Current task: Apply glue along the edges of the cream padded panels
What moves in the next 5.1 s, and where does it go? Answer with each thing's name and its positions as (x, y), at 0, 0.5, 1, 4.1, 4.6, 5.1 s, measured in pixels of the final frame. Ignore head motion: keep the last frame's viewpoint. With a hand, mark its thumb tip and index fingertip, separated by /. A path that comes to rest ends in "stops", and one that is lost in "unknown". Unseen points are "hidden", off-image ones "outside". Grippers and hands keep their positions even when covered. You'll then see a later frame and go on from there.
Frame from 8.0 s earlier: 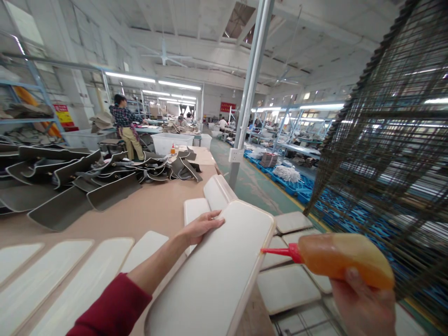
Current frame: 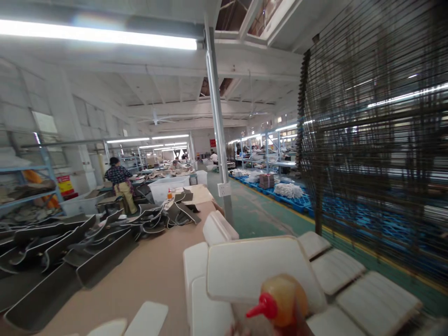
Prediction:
glue squeeze bottle with red nozzle: hidden hidden (269, 289) (282, 303) (269, 298) (263, 296)
cream padded panel: (259, 273) (216, 277) (186, 284) (163, 303) (168, 309) (171, 315)
left hand: (232, 324)/(240, 309) (217, 254)/(221, 234) (194, 258)/(200, 255) (172, 273)/(189, 266) (178, 272)/(190, 265) (180, 272)/(193, 265)

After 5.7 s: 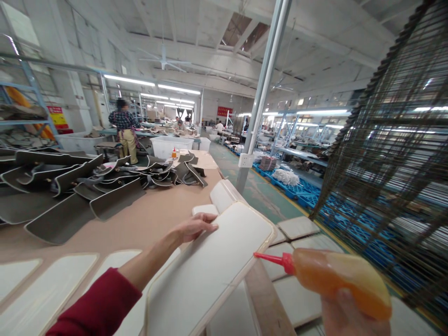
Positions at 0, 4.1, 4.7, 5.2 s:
glue squeeze bottle with red nozzle: (334, 275) (305, 261) (310, 245) (308, 245)
cream padded panel: (209, 271) (215, 259) (231, 257) (236, 255)
left hand: (219, 230)/(226, 226) (220, 216)/(221, 214) (229, 229)/(240, 217) (233, 230)/(245, 216)
right hand: (333, 280)/(348, 265) (317, 258)/(305, 249) (317, 247)/(328, 243) (314, 249)/(330, 241)

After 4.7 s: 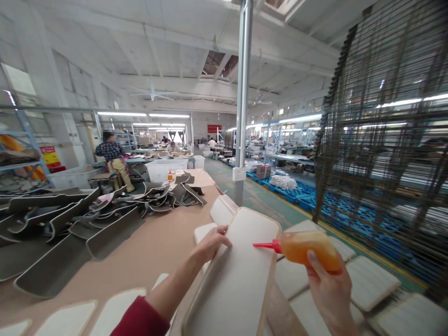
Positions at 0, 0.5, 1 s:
glue squeeze bottle with red nozzle: (307, 249) (304, 250) (310, 260)
cream padded panel: (237, 275) (241, 272) (241, 264)
left hand: (231, 246)/(240, 232) (234, 246)/(244, 230) (235, 240)/(244, 221)
right hand: (312, 250)/(323, 244) (308, 252)/(323, 242) (311, 267)/(332, 251)

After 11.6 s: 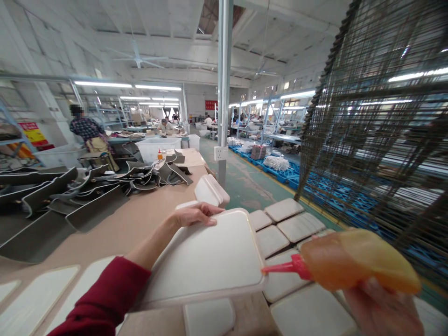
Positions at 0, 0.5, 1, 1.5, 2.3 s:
glue squeeze bottle with red nozzle: (351, 262) (350, 262) (341, 256) (326, 253) (301, 251)
cream padded panel: (206, 259) (203, 258) (205, 256) (205, 256) (199, 267)
left hand: (216, 225)/(231, 217) (213, 221)/(226, 212) (214, 220)/(223, 209) (212, 219)/(220, 207) (206, 216)/(213, 206)
right hand: (356, 270)/(358, 249) (349, 270)/(361, 249) (338, 257)/(358, 249) (327, 254)/(343, 246) (302, 254)/(312, 245)

